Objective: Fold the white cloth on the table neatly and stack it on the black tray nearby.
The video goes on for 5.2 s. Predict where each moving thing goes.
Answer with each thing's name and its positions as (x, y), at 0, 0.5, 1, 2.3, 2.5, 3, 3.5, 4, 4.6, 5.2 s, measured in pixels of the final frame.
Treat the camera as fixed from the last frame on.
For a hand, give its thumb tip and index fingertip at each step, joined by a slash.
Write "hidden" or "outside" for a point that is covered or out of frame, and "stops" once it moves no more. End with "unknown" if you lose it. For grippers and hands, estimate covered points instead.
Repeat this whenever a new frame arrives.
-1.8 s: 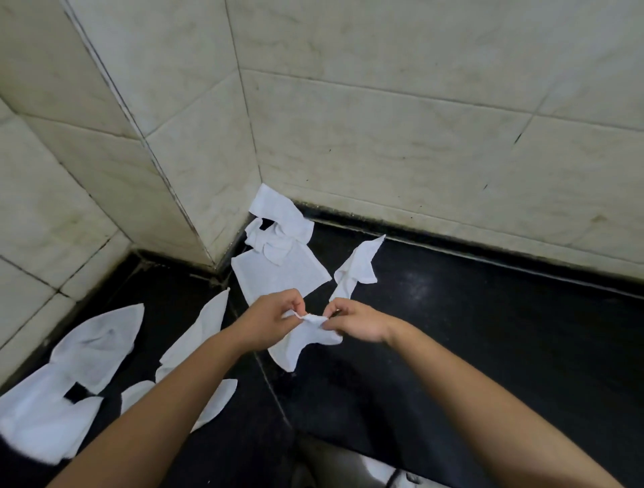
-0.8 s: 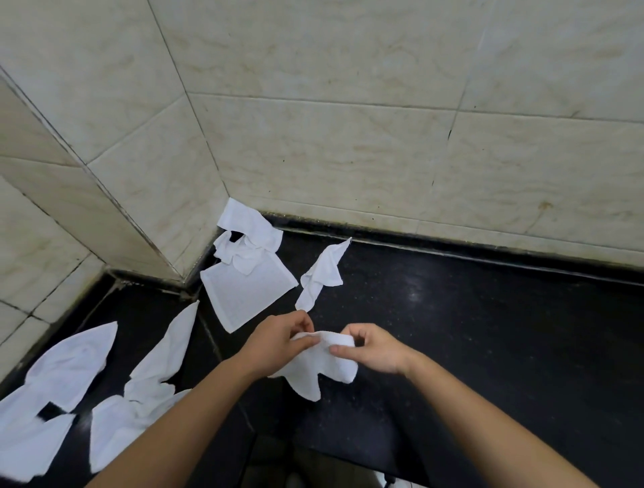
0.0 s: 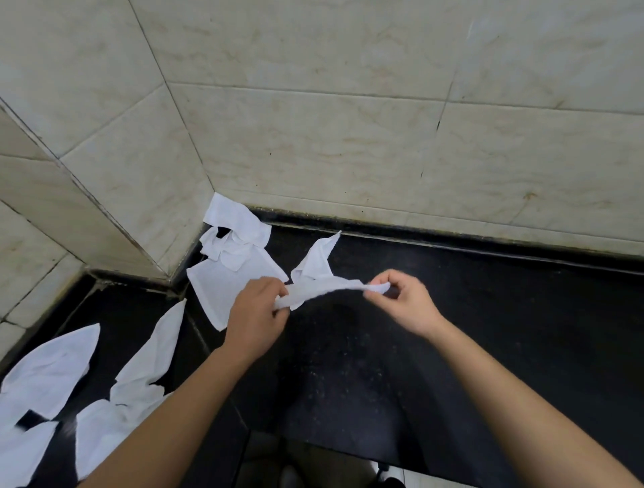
white square cloth: (330, 287) (327, 379) (325, 375) (314, 358) (317, 360) (312, 361) (314, 364) (320, 375) (338, 339) (330, 340)
left hand: (283, 306)/(283, 301) (289, 457)/(289, 445) (285, 417)/(288, 413) (302, 360)/(293, 339) (302, 365)/(293, 341) (298, 368)/(287, 344) (297, 379)/(282, 357) (336, 340)/(367, 325) (339, 300)/(341, 298) (298, 350)/(306, 341)
right hand: (367, 294)/(374, 292) (393, 412)/(385, 411) (382, 393)/(376, 389) (313, 360)/(315, 333) (330, 355)/(334, 328) (325, 359)/(329, 329) (338, 355)/(350, 328) (361, 367)/(366, 366) (376, 310)/(372, 306) (350, 356)/(346, 351)

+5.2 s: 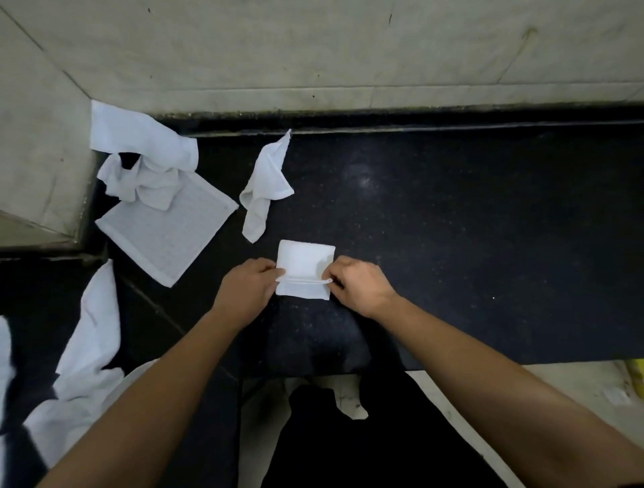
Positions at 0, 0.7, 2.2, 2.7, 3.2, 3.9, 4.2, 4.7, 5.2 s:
white square cloth: (305, 269) (302, 276) (298, 283) (323, 293) (516, 362) outside outside outside outside
left hand: (271, 288)/(277, 275) (264, 309)/(273, 289) (278, 267)/(276, 263) (299, 270)/(305, 268) (470, 344)/(471, 313) outside outside outside outside
right hand: (332, 281)/(325, 277) (327, 307)/(324, 296) (322, 268)/(328, 264) (360, 260)/(356, 280) (532, 358)/(536, 324) outside outside outside outside

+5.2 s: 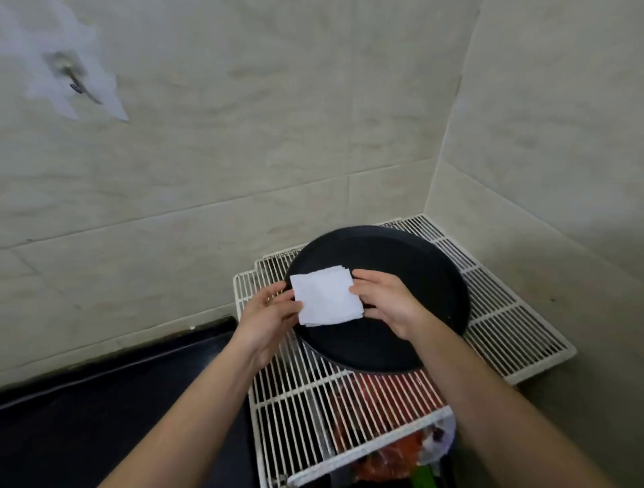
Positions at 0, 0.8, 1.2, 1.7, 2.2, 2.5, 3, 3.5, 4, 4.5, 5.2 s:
white square cloth: (326, 296) (327, 283) (331, 286) (331, 286) hidden hidden hidden hidden hidden hidden hidden
left hand: (302, 306)/(289, 287) (299, 303)/(289, 287) (289, 293)/(277, 280) (55, 456)/outside unknown
right hand: (351, 289)/(353, 273) (349, 283)/(344, 263) (357, 268)/(359, 245) (163, 344)/(172, 281) outside unknown

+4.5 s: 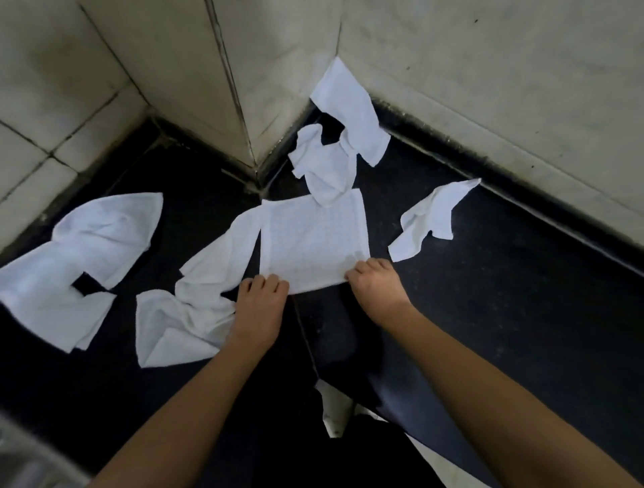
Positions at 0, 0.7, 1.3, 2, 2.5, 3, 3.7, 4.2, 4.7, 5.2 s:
white square cloth: (313, 241) (329, 334) (330, 329) (326, 316) (322, 318) (317, 318) (323, 320) (373, 315) (392, 300) (407, 297)
left hand: (266, 309)/(275, 299) (281, 441)/(289, 426) (280, 361)/(277, 353) (269, 310)/(265, 307) (303, 335)/(292, 303) (301, 336)/(284, 304) (306, 340)/(285, 308) (335, 317)/(317, 281) (408, 258)/(413, 248) (388, 317)/(403, 313)
right hand: (373, 306)/(362, 295) (415, 392)/(406, 387) (386, 332)/(387, 323) (377, 284)/(373, 274) (325, 323)/(326, 290) (338, 316)/(345, 282) (378, 321)/(381, 326) (424, 296)/(422, 289) (442, 278)/(440, 271) (441, 330)/(436, 321)

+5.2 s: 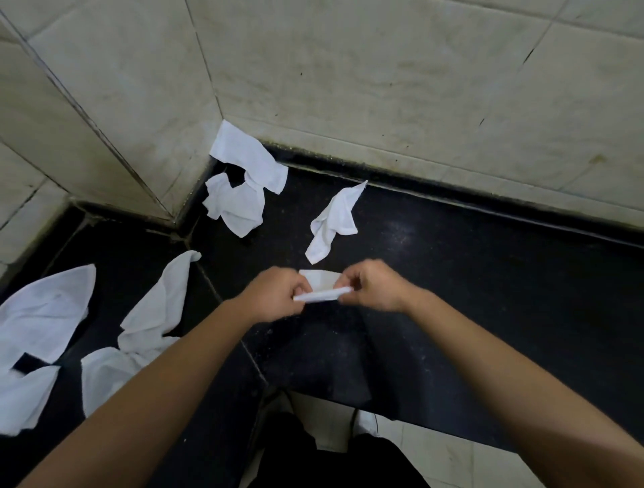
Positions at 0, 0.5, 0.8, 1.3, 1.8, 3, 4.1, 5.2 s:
white square cloth: (322, 287) (321, 352) (321, 348) (320, 333) (317, 330) (324, 345) outside outside
left hand: (298, 304)/(311, 297) (301, 404)/(307, 404) (306, 397)/(306, 394) (297, 321)/(296, 317) (308, 326)/(300, 303) (316, 337)/(322, 289) outside outside
right hand: (344, 300)/(338, 295) (349, 395)/(342, 392) (348, 384)/(344, 381) (337, 316)/(341, 318) (326, 327)/(329, 301) (347, 355)/(346, 350) outside outside

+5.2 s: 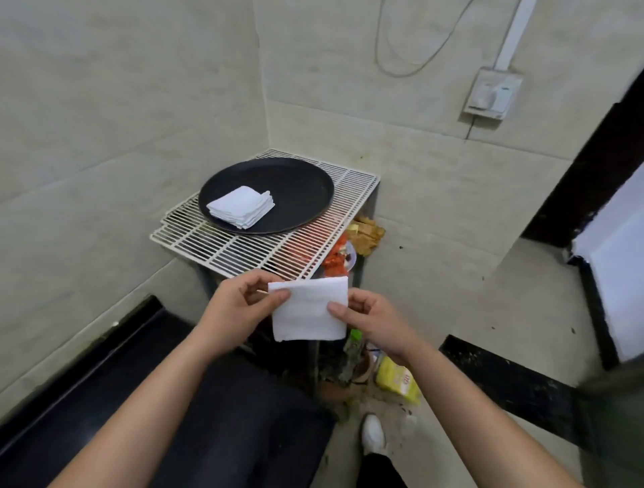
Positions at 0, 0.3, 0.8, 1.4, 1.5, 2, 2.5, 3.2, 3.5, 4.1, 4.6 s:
white square cloth: (309, 309) (281, 232) (238, 185) (241, 191) (240, 193) (246, 191) (246, 191) hidden hidden hidden hidden
left hand: (285, 293)/(286, 289) (250, 222)/(251, 222) (225, 183)/(193, 183) (230, 192)/(209, 189) (235, 199)/(215, 198) (224, 207)/(192, 197) outside unknown
right hand: (331, 306)/(325, 299) (295, 212)/(288, 217) (256, 176)/(248, 172) (262, 181)/(253, 177) (264, 187)/(255, 185) (280, 181)/(268, 165) (196, 487)/(133, 420) unknown

